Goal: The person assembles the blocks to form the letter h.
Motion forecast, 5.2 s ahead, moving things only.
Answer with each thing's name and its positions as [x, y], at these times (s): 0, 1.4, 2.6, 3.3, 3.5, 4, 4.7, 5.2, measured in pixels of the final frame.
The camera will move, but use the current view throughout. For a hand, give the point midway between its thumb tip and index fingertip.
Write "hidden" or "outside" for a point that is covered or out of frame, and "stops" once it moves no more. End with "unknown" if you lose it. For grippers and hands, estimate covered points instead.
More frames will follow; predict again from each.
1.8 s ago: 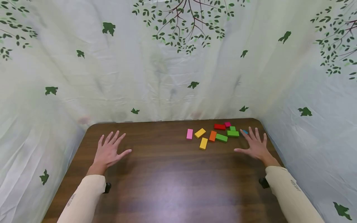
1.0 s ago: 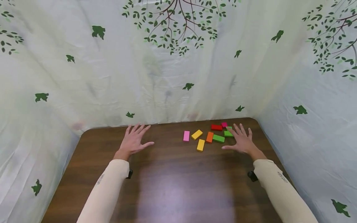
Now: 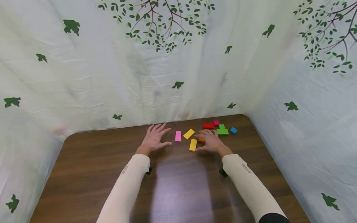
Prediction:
light pink rectangular block: [178, 136] [179, 137] [176, 139] [166, 150] [162, 155] [152, 166] [141, 185] [138, 193]
left hand: [166, 136] [177, 136] [173, 140] [162, 150] [158, 155] [149, 166] [137, 185] [135, 193]

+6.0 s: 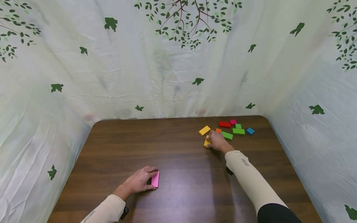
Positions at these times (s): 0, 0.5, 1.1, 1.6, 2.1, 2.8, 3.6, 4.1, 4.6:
yellow rectangular block: [207, 142] [207, 142] [207, 142] [207, 142] [207, 142] [206, 142] [196, 145] [185, 146] [174, 150]
right hand: [201, 143] [201, 143] [201, 143] [201, 143] [201, 143] [200, 143] [189, 145] [179, 147] [168, 151]

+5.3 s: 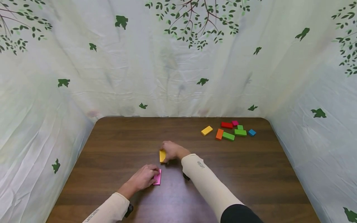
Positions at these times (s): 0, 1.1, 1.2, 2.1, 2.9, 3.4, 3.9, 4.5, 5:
yellow rectangular block: [162, 156] [159, 161] stops
right hand: [157, 156] [153, 161] [153, 160] [152, 161] [174, 144] [192, 134] [198, 133] stops

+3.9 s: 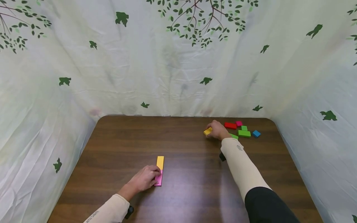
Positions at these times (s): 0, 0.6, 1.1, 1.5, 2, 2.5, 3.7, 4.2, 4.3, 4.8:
yellow rectangular block: [208, 131] [207, 131] [206, 133] [202, 135] [197, 137] [189, 140] [164, 146] [161, 148] stops
right hand: [201, 133] [201, 132] [199, 134] [196, 135] [191, 136] [183, 139] [159, 145] [156, 148] stops

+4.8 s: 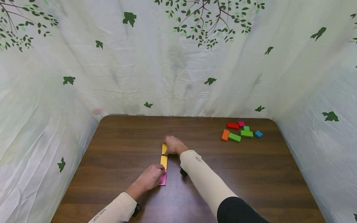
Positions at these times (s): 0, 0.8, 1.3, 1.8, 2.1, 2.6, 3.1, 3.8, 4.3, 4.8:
right hand: [159, 149] [158, 149] [160, 146] [174, 139] [180, 137] [191, 134] [207, 132] [219, 134] stops

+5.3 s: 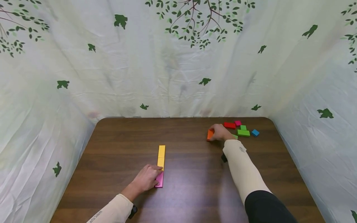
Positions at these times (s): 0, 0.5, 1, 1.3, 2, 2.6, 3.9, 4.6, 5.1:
orange rectangular block: [210, 134] [193, 134] [175, 135] [168, 136] [162, 138] stops
right hand: [204, 134] [187, 134] [169, 135] [163, 137] [157, 140] [157, 139] [176, 137] [213, 135] [222, 138]

